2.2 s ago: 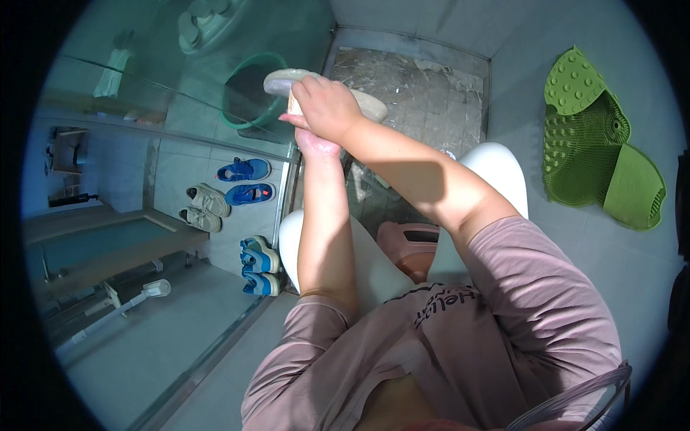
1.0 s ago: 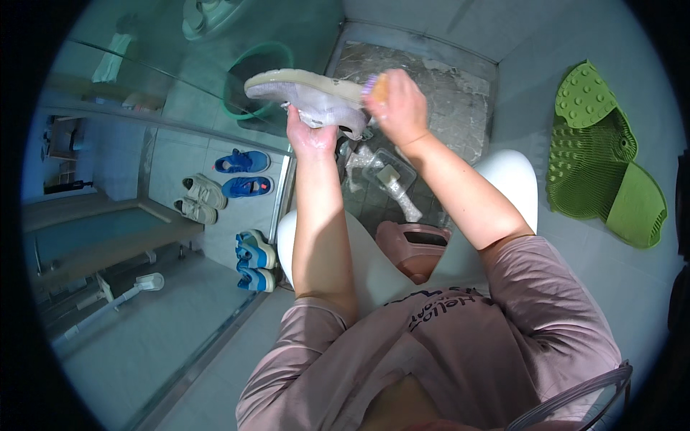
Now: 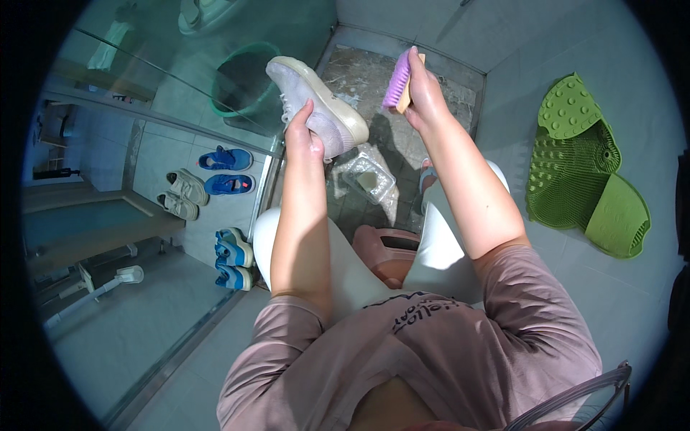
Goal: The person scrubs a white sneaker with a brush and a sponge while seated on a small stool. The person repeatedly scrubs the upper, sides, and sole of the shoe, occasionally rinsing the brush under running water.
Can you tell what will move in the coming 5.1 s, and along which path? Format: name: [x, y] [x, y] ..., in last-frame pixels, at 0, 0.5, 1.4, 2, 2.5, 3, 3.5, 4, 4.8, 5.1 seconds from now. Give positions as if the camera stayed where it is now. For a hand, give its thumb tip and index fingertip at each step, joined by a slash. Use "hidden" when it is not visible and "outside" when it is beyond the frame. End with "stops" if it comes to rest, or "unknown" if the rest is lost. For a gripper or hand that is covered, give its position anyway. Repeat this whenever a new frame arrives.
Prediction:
white sneaker: [319, 107] [325, 109] [310, 111] [308, 105] [317, 105] [322, 107] [326, 105] [316, 101] [334, 100] [334, 111]
wooden scrub brush with purple bristles: [402, 82] [363, 70] [345, 121] [341, 127] [349, 133] [348, 126] [364, 139] [352, 142] [422, 92] [387, 89]
left hand: [309, 99]/[310, 91] [298, 101]/[323, 92] [303, 102]/[314, 112] [312, 99]/[330, 95] [316, 95]/[335, 93] [326, 98]/[345, 98] [325, 96]/[343, 95] [317, 96]/[338, 95] [322, 97]/[338, 88] [330, 94]/[352, 90]
right hand: [415, 50]/[396, 61] [354, 77]/[376, 57] [342, 133]/[362, 113] [343, 136]/[332, 114] [347, 140]/[340, 117] [348, 132]/[343, 111] [365, 144]/[358, 122] [353, 151]/[345, 127] [417, 82]/[418, 82] [371, 101]/[397, 80]

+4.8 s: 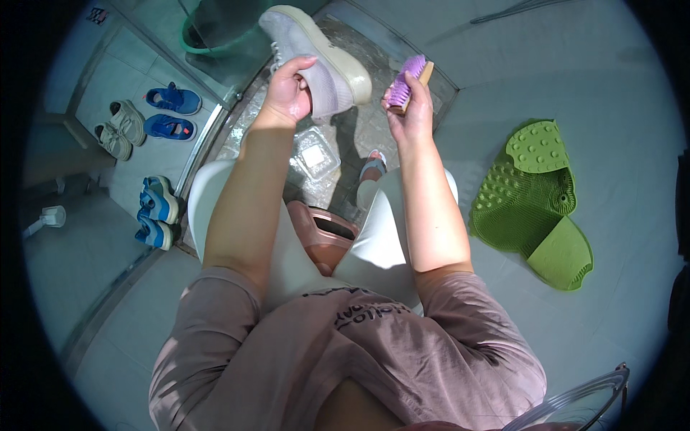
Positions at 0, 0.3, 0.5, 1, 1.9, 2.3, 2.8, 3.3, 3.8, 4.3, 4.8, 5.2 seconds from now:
white sneaker: [318, 62] [312, 73] [291, 65] [296, 66] [291, 44] [321, 56] [328, 79] [305, 64] [283, 89] [289, 92] [312, 90] [312, 65]
wooden scrub brush with purple bristles: [410, 84] [380, 68] [333, 68] [384, 77] [395, 67] [425, 62] [367, 58] [353, 90] [358, 76] [352, 78] [350, 28] [371, 100]
left hand: [308, 55]/[326, 52] [316, 55]/[339, 59] [314, 55]/[329, 61] [327, 67]/[330, 73] [294, 43]/[288, 51] [279, 48]/[291, 52] [320, 57]/[335, 61] [293, 44]/[307, 46] [321, 57]/[331, 60] [346, 75]/[352, 80] [334, 63]/[342, 68] [304, 40]/[317, 42]
right hand: [410, 73]/[409, 74] [360, 75]/[393, 64] [325, 84]/[355, 72] [373, 77]/[394, 87] [390, 67]/[408, 77] [443, 57]/[418, 52] [361, 64]/[381, 53] [350, 89]/[359, 69] [354, 82]/[359, 60] [347, 84]/[353, 56] [343, 37]/[347, 11] [368, 106]/[376, 85]

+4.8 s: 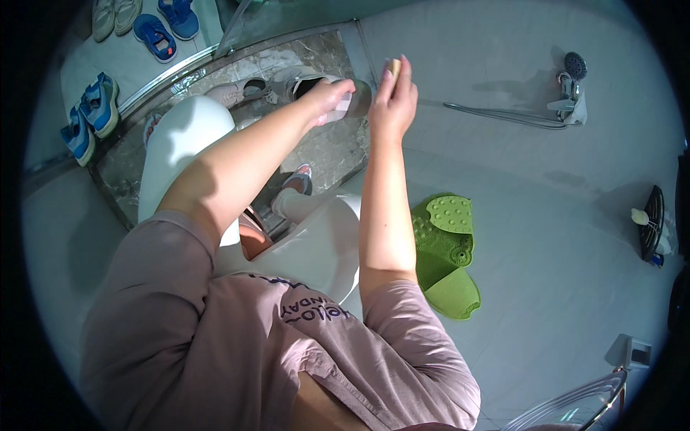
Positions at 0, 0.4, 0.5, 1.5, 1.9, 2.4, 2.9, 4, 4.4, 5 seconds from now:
white sneaker: [321, 93] [341, 76] [342, 80] [323, 63] [342, 60] [332, 81] [314, 82] [296, 67] stops
wooden scrub brush with purple bristles: [392, 73] [361, 128] [386, 105] [362, 118] [372, 119] [375, 121] [355, 52] [321, 87] [337, 47] [313, 100]
left hand: [354, 85]/[355, 92] [352, 55]/[356, 62] [356, 62]/[359, 69] [331, 67]/[317, 47] [338, 70]/[338, 61] [341, 75]/[336, 54] [331, 51]/[337, 56] [309, 38]/[315, 39] [315, 37]/[322, 39] [310, 38]/[316, 38]
right hand: [384, 76]/[400, 61] [357, 131]/[371, 119] [386, 104]/[401, 94] [361, 118]/[379, 112] [371, 117]/[389, 114] [377, 118]/[397, 114] [347, 60]/[367, 46] [314, 94]/[327, 80] [329, 53]/[348, 40] [319, 93]/[329, 84]

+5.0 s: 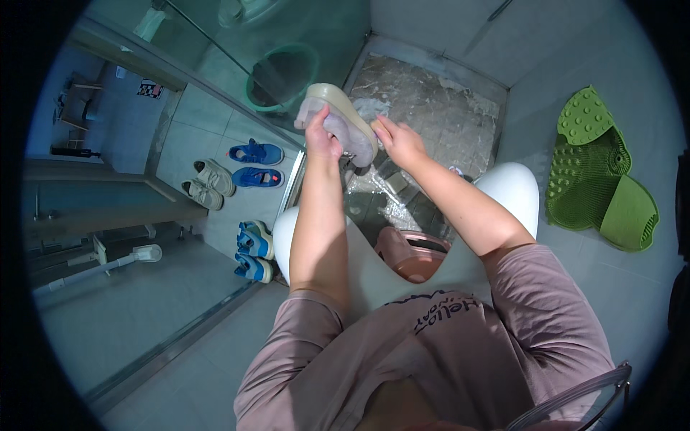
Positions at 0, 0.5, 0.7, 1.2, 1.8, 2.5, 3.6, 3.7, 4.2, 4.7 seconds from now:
white sneaker: [339, 124] [334, 122] [336, 119] [357, 116] [360, 107] [352, 103] [353, 100] [351, 105] [372, 115] [376, 114]
wooden scrub brush with purple bristles: [378, 131] [377, 127] [393, 146] [405, 155] [384, 133] [408, 110] [404, 117] [403, 83] [408, 78] [384, 66]
left hand: [322, 104]/[329, 97] [316, 105]/[324, 99] [300, 104]/[310, 96] [292, 102]/[313, 85] [306, 112]/[319, 84] [332, 100]/[345, 90] [337, 84]/[347, 80] [340, 84]/[348, 80] [368, 95]/[374, 95] [368, 94]/[377, 93]
right hand: [375, 125]/[378, 109] [373, 135]/[377, 116] [393, 148]/[399, 133] [424, 127]/[405, 135] [404, 90]/[375, 91] [406, 102]/[411, 86] [397, 119]/[401, 101] [398, 86]/[405, 72] [405, 78]/[412, 66] [385, 65]/[391, 55]

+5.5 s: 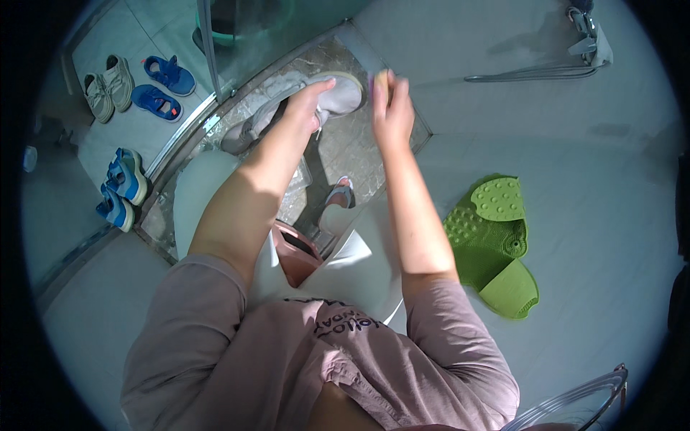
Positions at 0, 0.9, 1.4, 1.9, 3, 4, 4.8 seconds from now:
white sneaker: [315, 100] [317, 102] [313, 108] [321, 98] [303, 108] [331, 83] [320, 92]
wooden scrub brush with purple bristles: [378, 87] [402, 105] [374, 90] [417, 104] [370, 107] [392, 88] [389, 56]
left hand: [332, 79]/[336, 81] [330, 79]/[338, 83] [332, 86]/[338, 88] [333, 75]/[341, 79] [344, 94]/[342, 96] [317, 63]/[335, 64] [330, 70]/[338, 68]
right hand: [379, 86]/[387, 81] [388, 109]/[404, 101] [363, 102]/[376, 89] [420, 101]/[428, 100] [360, 120]/[371, 107] [383, 93]/[397, 91] [379, 61]/[406, 52]

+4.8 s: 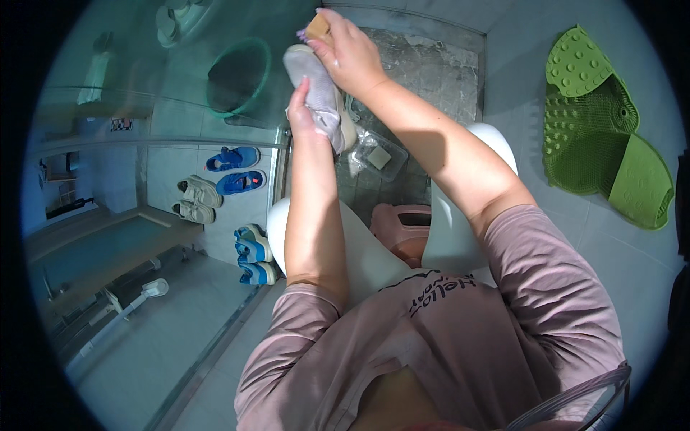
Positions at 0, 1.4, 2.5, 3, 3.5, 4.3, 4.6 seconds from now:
white sneaker: [319, 97] [365, 54] [262, 97] [275, 127] [278, 126] [315, 128] [325, 127]
wooden scrub brush with purple bristles: [316, 30] [425, 46] [377, 87] [405, 95] [413, 83] [389, 171] [427, 213]
left hand: [305, 78]/[315, 67] [321, 39]/[340, 26] [206, 100]/[208, 73] [227, 122]/[244, 99] [236, 116]/[254, 99] [291, 103]/[313, 104] [302, 98]/[322, 103]
right hand: [313, 43]/[324, 12] [419, 44]/[436, 48] [363, 106]/[356, 95] [432, 113]/[409, 32] [397, 85]/[405, 82] [392, 181]/[401, 173] [430, 216]/[440, 210]

